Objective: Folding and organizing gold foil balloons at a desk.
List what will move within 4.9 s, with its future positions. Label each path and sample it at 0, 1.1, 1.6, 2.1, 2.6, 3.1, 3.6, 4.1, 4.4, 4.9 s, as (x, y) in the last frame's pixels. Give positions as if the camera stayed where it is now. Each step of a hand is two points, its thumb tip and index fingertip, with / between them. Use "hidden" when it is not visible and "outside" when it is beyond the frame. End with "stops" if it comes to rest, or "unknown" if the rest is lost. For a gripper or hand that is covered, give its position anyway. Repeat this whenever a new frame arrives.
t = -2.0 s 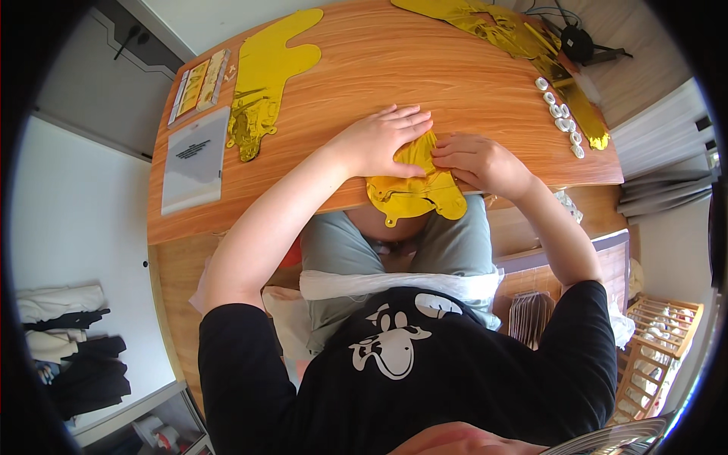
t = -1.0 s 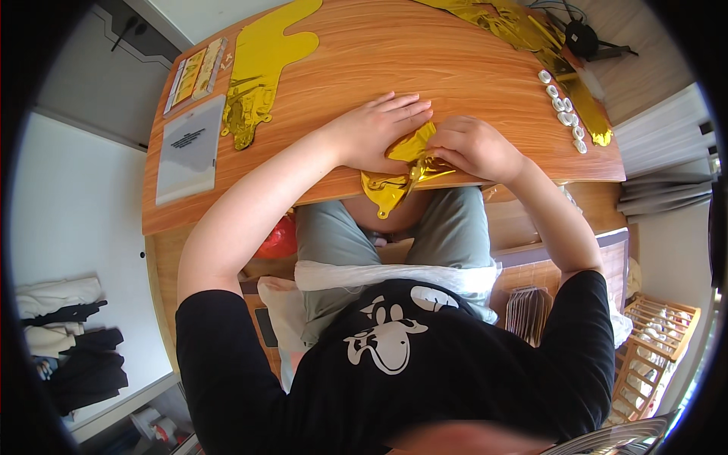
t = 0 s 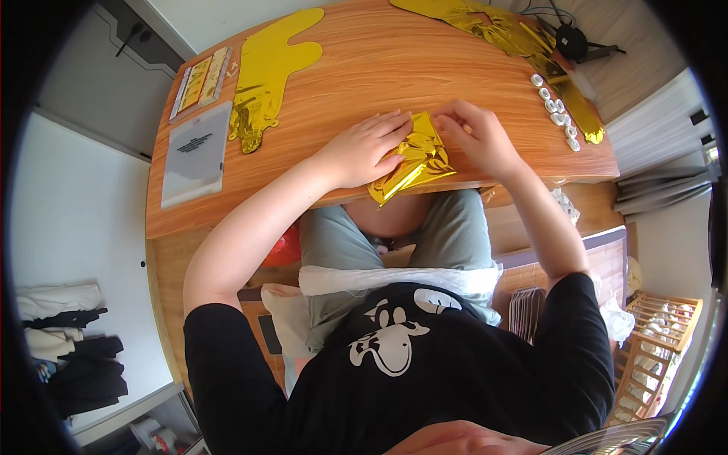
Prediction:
left hand: (399, 156)/(410, 125) (391, 158)/(411, 134) (399, 158)/(395, 122) (404, 134)/(401, 107) (407, 140)/(425, 116) (408, 137)/(427, 115) (410, 135)/(432, 120) (412, 136)/(431, 119) (397, 134)/(415, 104) (376, 167)/(395, 117)
right hand: (440, 127)/(435, 120) (417, 171)/(425, 163) (422, 148)/(424, 139) (431, 152)/(429, 140) (439, 189)/(426, 143) (443, 190)/(427, 165) (437, 171)/(431, 162) (433, 131)/(433, 131) (430, 128)/(435, 132) (427, 128)/(435, 133)

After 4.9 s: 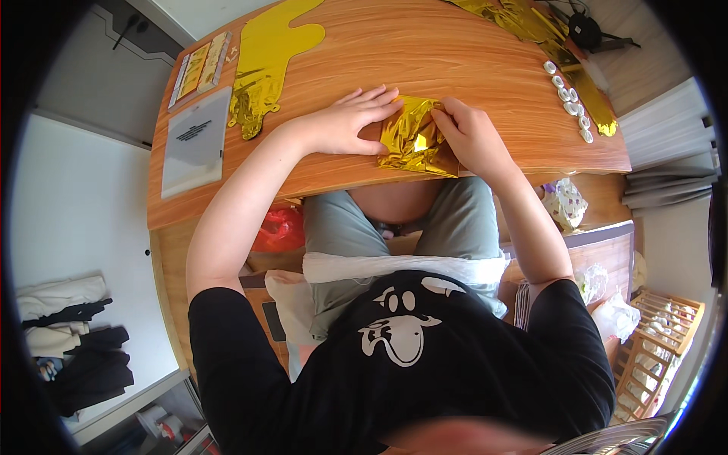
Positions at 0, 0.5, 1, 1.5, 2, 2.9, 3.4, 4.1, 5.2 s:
right hand: (435, 113)/(443, 119) (435, 110)/(442, 112) (431, 107)/(435, 102) (434, 107)/(437, 101) (445, 161)/(438, 135) (451, 137)/(449, 123) (460, 131)/(455, 120) (460, 121)/(452, 107) (459, 116)/(449, 105)

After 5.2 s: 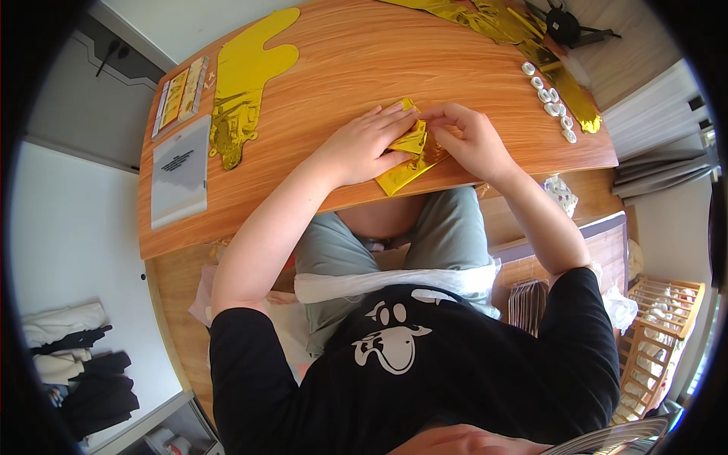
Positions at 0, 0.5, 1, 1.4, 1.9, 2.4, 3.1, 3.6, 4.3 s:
gold foil balloon: (405, 147) (405, 147) (406, 147) (394, 143) (392, 153) (399, 153) (397, 156) (399, 146) (394, 141)
right hand: (435, 130)/(425, 120) (433, 125)/(428, 115) (440, 141)/(434, 133) (440, 149)/(430, 136) (430, 174)/(425, 157) (429, 164)/(425, 151) (422, 152)/(426, 145) (431, 151)/(442, 130) (423, 152)/(408, 123)

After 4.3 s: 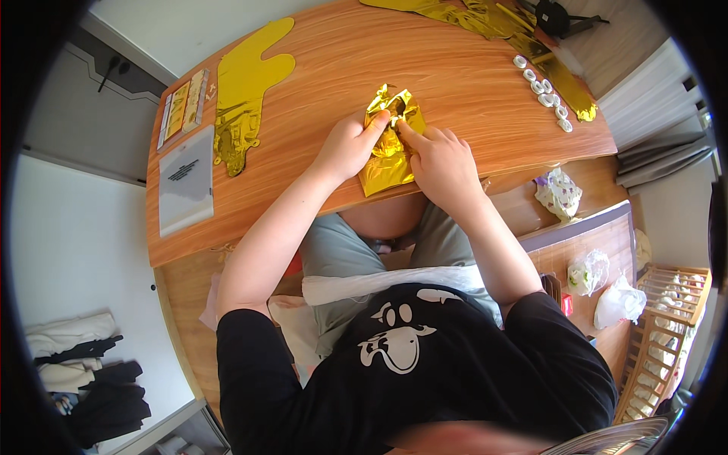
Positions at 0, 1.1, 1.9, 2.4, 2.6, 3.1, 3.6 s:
gold foil balloon: (392, 141) (403, 151) stops
left hand: (385, 113)/(387, 123) (394, 151)/(410, 118) (408, 159)/(410, 120) stops
right hand: (421, 151)/(405, 123) (440, 156)/(446, 143) (450, 186)/(452, 165) (449, 173)/(456, 158) (449, 192)/(449, 168) (458, 185)/(454, 169) (452, 179)/(451, 160)

